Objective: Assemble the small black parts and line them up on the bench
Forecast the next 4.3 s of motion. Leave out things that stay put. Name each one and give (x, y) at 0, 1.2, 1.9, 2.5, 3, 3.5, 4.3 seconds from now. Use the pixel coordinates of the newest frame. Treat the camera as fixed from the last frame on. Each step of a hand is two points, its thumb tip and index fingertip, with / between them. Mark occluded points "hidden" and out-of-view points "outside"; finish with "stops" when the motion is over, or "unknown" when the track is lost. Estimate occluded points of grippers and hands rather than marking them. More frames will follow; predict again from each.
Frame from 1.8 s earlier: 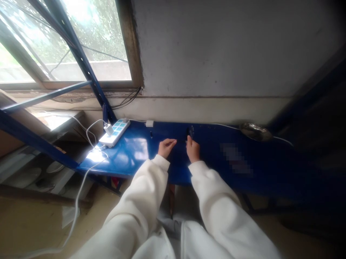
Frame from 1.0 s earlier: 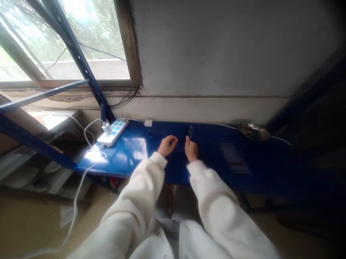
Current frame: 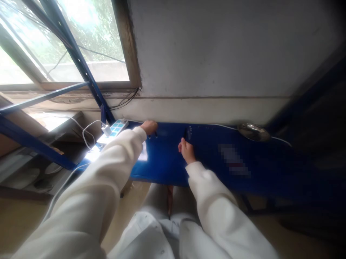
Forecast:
small black plastic part: hidden hidden hidden (186, 136) (177, 138) (169, 140) (169, 140)
left hand: (154, 130)/(155, 131) (152, 131)/(152, 132) (157, 130)/(159, 127) (183, 142)/(187, 134) (176, 139)/(176, 138) (169, 140)/(168, 140) (169, 140)/(167, 139)
right hand: (183, 139)/(179, 149) (183, 139)/(180, 149) (185, 138)/(181, 149) (196, 136)/(188, 145) (192, 140)/(189, 140) (184, 140)/(185, 138) (183, 139)/(180, 139)

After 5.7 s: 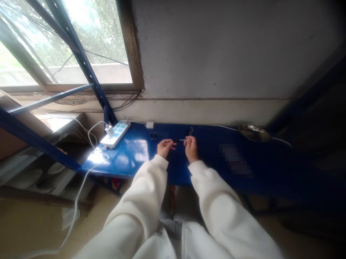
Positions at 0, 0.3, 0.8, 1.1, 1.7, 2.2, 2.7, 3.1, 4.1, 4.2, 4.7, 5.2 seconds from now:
small black plastic part: (174, 141) (175, 141) (174, 141) (174, 141) (178, 139) (161, 134) (158, 136) (158, 136) hidden hidden (158, 136) (158, 136)
left hand: (174, 141)/(172, 141) (175, 142)/(173, 142) (173, 141)/(171, 141) (174, 140)/(172, 143) (179, 139)/(177, 140) (161, 131)/(162, 131) (159, 133)/(160, 134) (158, 133)/(159, 134) (165, 135)/(166, 133) (166, 139)/(168, 137) (169, 148)/(171, 145) (182, 143)/(184, 131)
right hand: (189, 139)/(186, 139) (190, 138)/(188, 138) (188, 138)/(186, 139) (186, 138)/(184, 140) (184, 139)/(181, 139) (182, 141)/(181, 140) (182, 141)/(181, 141) (182, 141)/(181, 141) (184, 140)/(183, 141) (184, 141)/(182, 142) (187, 146)/(184, 146) (194, 143)/(193, 142)

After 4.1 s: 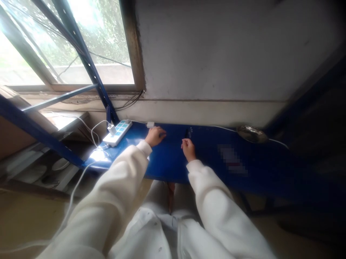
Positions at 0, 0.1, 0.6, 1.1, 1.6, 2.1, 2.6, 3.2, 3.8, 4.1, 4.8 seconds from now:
small black plastic part: hidden hidden hidden hidden hidden (177, 139) (174, 138) (173, 137) (174, 136) (176, 137) (163, 135)
thin silvery pin: hidden hidden hidden hidden hidden hidden (187, 140) (178, 139) (178, 139) (177, 139) hidden
left hand: (165, 135)/(166, 133) (166, 138)/(167, 137) (168, 147)/(170, 145) (181, 142)/(183, 131) (185, 138)/(185, 135) (178, 139)/(176, 139) (174, 138)/(172, 139) (172, 137)/(171, 137) (174, 137)/(174, 135) (174, 137)/(175, 136) (161, 133)/(162, 133)
right hand: (183, 140)/(182, 141) (183, 141)/(181, 142) (186, 146)/(184, 146) (193, 143)/(192, 142) (194, 142)/(193, 141) (189, 139)/(191, 139) (186, 140)/(186, 141) (179, 142)/(178, 143) (180, 141)/(179, 143) (178, 140)/(178, 141) (183, 144)/(181, 143)

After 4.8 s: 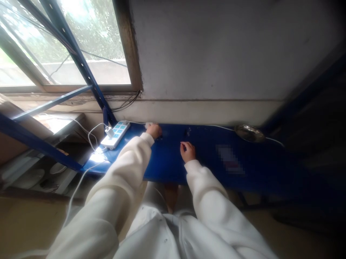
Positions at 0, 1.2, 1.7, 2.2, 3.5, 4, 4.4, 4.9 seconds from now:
small black plastic part: hidden hidden hidden hidden hidden (181, 139) (175, 142) (175, 144)
left hand: (160, 134)/(160, 134) (159, 135)/(160, 134) (160, 135)/(160, 134) (162, 134)/(163, 131) (185, 138)/(185, 133) (181, 140)/(181, 138) (175, 142)/(173, 142) (176, 142)/(173, 143)
right hand: (182, 145)/(180, 144) (182, 145)/(180, 144) (182, 145)/(180, 144) (182, 145)/(180, 144) (188, 143)/(186, 142) (192, 141)/(191, 140) (189, 138)/(191, 135) (187, 136)/(189, 136)

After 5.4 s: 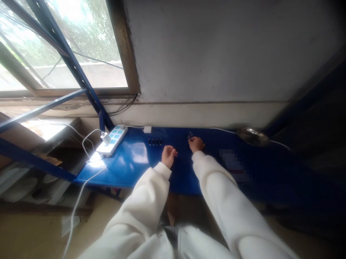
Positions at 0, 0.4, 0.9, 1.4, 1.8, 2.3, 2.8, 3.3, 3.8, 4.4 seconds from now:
small black plastic part: (176, 150) (175, 148) (173, 143) (176, 143) (175, 144) (177, 146) (178, 145) (167, 141) (164, 142) (163, 142)
thin silvery pin: (189, 139) (187, 143) (179, 145) (178, 145) (178, 145) (178, 147) hidden hidden hidden hidden
left hand: (176, 148)/(172, 149) (175, 146)/(171, 147) (173, 143)/(171, 142) (175, 143)/(175, 141) (174, 142)/(173, 140) (175, 146)/(174, 144) (176, 145)/(177, 144) (165, 139)/(166, 138) stops
right hand: (190, 140)/(190, 140) (187, 144)/(187, 145) (181, 150)/(181, 152) (180, 149)/(180, 151) (179, 148)/(180, 150) (181, 147)/(180, 149) (180, 148)/(179, 149) (183, 150)/(184, 147) (182, 151)/(182, 149) (182, 151)/(181, 150)

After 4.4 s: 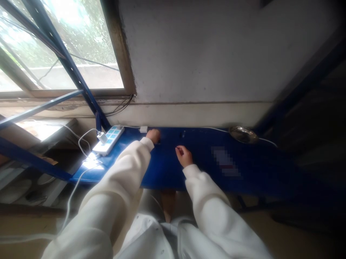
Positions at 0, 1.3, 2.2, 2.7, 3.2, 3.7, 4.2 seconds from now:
small black plastic part: hidden hidden (178, 139) (166, 143) (166, 142) (168, 140) (170, 138)
thin silvery pin: hidden hidden hidden (183, 137) (183, 137) (173, 140) (174, 141)
left hand: (158, 139)/(159, 138) (179, 140)/(181, 130) (177, 140)/(178, 139) (166, 144)/(164, 143) (167, 143)/(165, 143) (167, 142)/(165, 141) (169, 138)/(168, 137)
right hand: (176, 149)/(176, 148) (186, 145)/(185, 146) (188, 143)/(188, 142) (183, 138)/(185, 137) (182, 138)/(182, 138) (174, 143)/(174, 144) (177, 143)/(176, 145)

